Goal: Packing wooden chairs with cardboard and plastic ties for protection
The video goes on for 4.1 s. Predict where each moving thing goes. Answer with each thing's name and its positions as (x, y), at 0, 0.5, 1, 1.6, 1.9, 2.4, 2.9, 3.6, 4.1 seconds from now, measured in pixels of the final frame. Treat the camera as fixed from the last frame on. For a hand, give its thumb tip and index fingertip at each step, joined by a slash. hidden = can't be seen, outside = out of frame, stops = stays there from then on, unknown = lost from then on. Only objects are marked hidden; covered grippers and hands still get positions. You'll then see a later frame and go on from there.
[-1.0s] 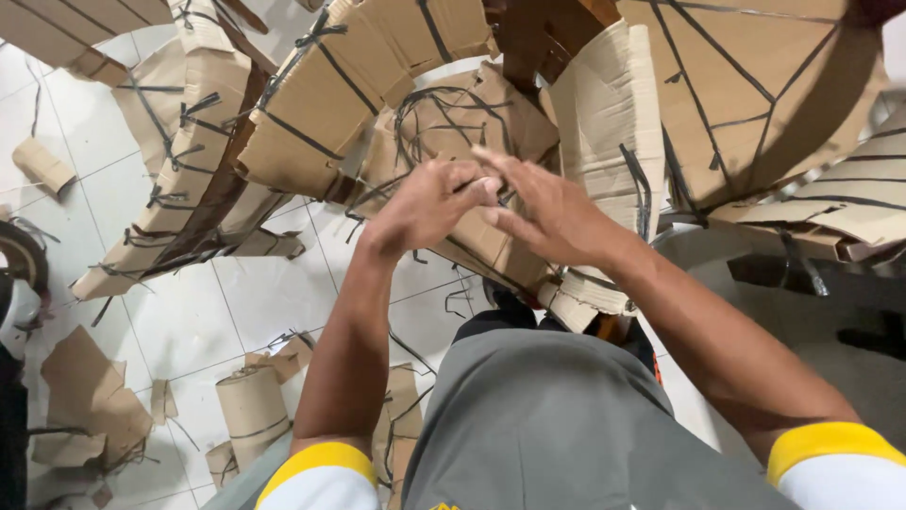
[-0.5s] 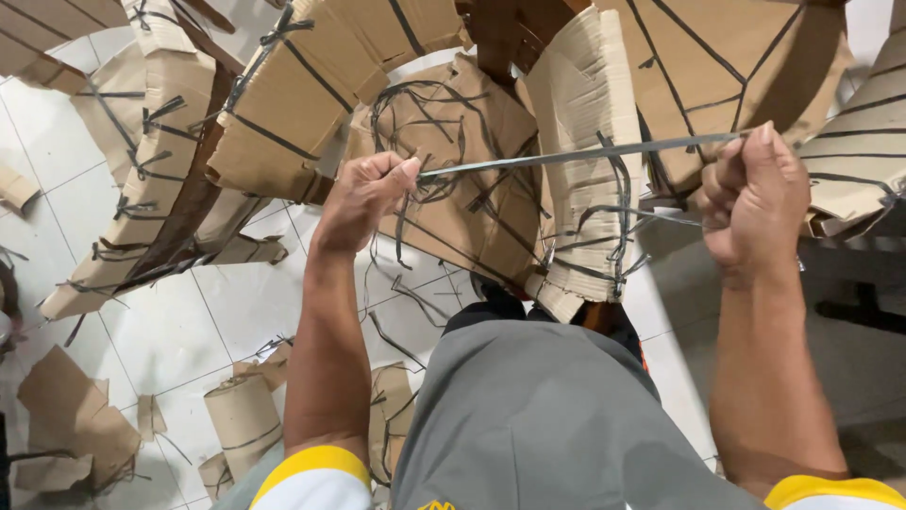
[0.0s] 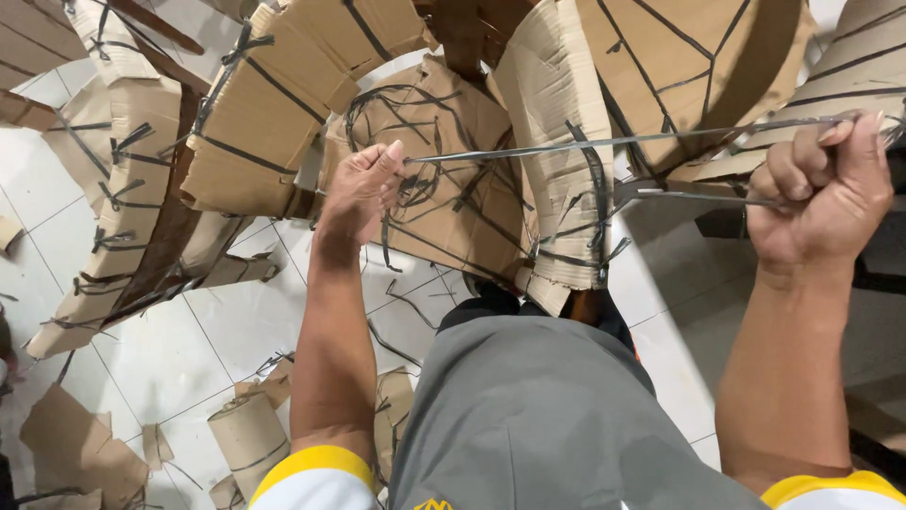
black plastic tie strip: (623, 140) (623, 139) (628, 144) (639, 127) (558, 86) (454, 208) (419, 235) (409, 227) hidden
long coiled black plastic tie: (396, 142) (396, 142) (396, 142) (396, 142) (396, 142) (396, 142) (396, 142) (396, 142) outside
left hand: (398, 150)/(395, 175) (395, 150)/(397, 173) (397, 163)/(393, 183) (336, 141)/(346, 159) (344, 149)/(352, 155) (461, 222)/(462, 216) (429, 257)/(439, 255) (419, 246)/(432, 245) (362, 135)/(339, 150)
right hand: (870, 120)/(830, 146) (872, 128)/(850, 136) (892, 130)/(886, 134) (804, 128)/(796, 146) (606, 167)/(606, 177) (456, 261)/(459, 264) (476, 187)/(477, 186) (459, 113)/(451, 103) outside

